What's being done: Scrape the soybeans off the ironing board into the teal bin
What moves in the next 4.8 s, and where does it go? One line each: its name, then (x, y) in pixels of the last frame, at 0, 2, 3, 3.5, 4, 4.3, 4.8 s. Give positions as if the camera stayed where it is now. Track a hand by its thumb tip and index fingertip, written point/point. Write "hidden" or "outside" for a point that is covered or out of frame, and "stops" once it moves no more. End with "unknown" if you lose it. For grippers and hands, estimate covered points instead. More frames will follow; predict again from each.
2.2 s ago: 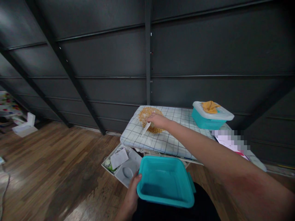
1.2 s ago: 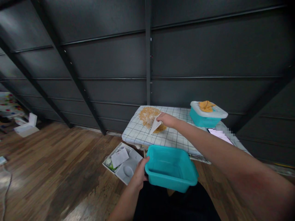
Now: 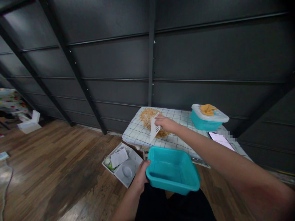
white plastic scraper: (154, 129) (164, 123) (162, 130) (163, 133) (160, 132) (159, 135) (165, 137)
batch of yellow soybeans: (162, 133) (167, 135) (165, 137) (165, 140) (165, 140) (164, 140) (167, 140)
left hand: (149, 160)/(152, 160) (147, 159)/(150, 162) (149, 156)/(153, 157) (150, 154)/(153, 155) stops
right hand: (159, 125)/(156, 129) (173, 121)/(165, 116) (171, 128)/(162, 123) (172, 132)/(163, 127) (168, 130)/(161, 128) (168, 132)/(161, 131) (176, 134)/(167, 133)

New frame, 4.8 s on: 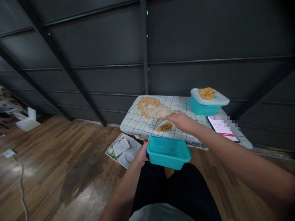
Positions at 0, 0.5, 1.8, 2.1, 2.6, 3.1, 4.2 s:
white plastic scraper: (163, 124) (173, 114) (167, 120) (168, 121) (167, 123) (166, 127) (162, 127)
batch of yellow soybeans: (165, 127) (165, 127) (165, 128) (165, 128) (165, 129) (166, 133) (166, 133)
right hand: (173, 120)/(164, 120) (184, 113)/(177, 106) (179, 121)/(171, 116) (180, 122)/(171, 117) (178, 124)/(170, 121) (178, 125)/(173, 124) (171, 122)/(163, 124)

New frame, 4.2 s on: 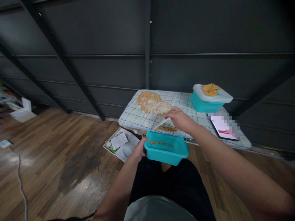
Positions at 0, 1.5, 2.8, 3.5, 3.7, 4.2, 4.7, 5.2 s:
white plastic scraper: (162, 123) (183, 121) (178, 125) (176, 128) (175, 128) (161, 115) (162, 121) (162, 123)
right hand: (172, 118)/(163, 119) (184, 110)/(183, 110) (179, 114)/(178, 114) (176, 115)/(175, 117) (177, 115)/(175, 117) (174, 112)/(167, 109) (175, 120)/(165, 117) (177, 122)/(166, 118)

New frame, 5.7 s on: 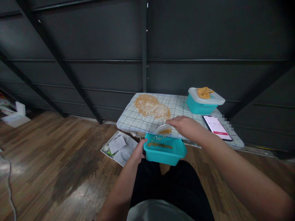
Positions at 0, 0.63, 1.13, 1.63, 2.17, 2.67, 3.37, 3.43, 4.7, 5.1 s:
white plastic scraper: (162, 128) (181, 120) (174, 128) (169, 126) (159, 128) (163, 132) (159, 108) (158, 109) (160, 115) (148, 119)
batch of yellow soybeans: (164, 132) (160, 146) (161, 146) (161, 146) (161, 147) (161, 146) (161, 145) (160, 145) hidden (161, 146)
right hand: (176, 126)/(166, 124) (188, 116)/(184, 112) (178, 121)/(174, 120) (178, 121)/(173, 119) (169, 126)/(161, 122) (176, 130)/(167, 126) (168, 107)/(162, 103) (167, 107)/(160, 104) (171, 112)/(164, 110) (157, 114)/(150, 113)

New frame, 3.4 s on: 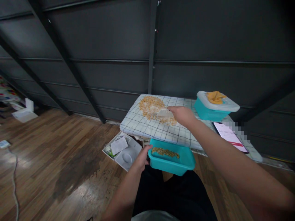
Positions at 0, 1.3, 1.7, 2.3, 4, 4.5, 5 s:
white plastic scraper: (165, 113) (167, 120) (153, 124) (160, 124) (164, 119) (163, 124) (165, 129)
right hand: (175, 112)/(167, 108) (179, 118)/(171, 115) (163, 119)/(156, 118) (167, 122)/(159, 121) (173, 117)/(165, 110) (172, 122)/(163, 118) (177, 129)/(166, 124)

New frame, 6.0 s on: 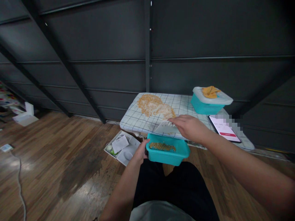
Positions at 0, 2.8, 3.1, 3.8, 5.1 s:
white plastic scraper: (165, 128) (171, 116) (173, 118) (176, 124) (166, 119)
right hand: (177, 125)/(168, 121) (176, 111)/(173, 111) (177, 110)/(175, 110) (176, 113)/(174, 114) (176, 116)/(166, 113)

